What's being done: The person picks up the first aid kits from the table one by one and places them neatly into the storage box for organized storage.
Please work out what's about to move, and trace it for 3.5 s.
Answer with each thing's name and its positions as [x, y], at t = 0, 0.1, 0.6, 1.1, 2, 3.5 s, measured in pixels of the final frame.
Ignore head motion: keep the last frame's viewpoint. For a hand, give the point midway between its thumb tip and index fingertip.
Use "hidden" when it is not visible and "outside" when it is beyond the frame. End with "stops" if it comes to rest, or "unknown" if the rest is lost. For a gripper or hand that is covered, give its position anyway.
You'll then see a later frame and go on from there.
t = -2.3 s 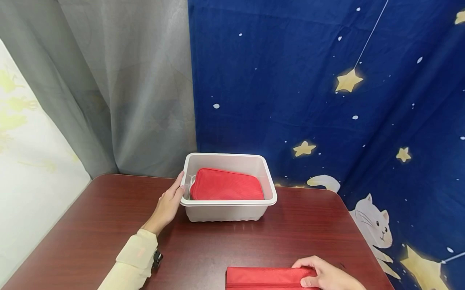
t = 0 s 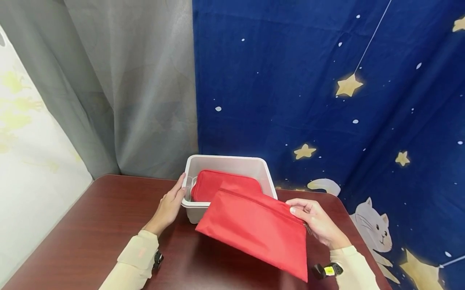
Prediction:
flat red zippered first aid pouch: [258, 228] [256, 224] [250, 203] [245, 193] [237, 187] [230, 186]
right hand: [284, 210] [283, 206] [278, 192] [272, 183] [262, 177] [259, 171]

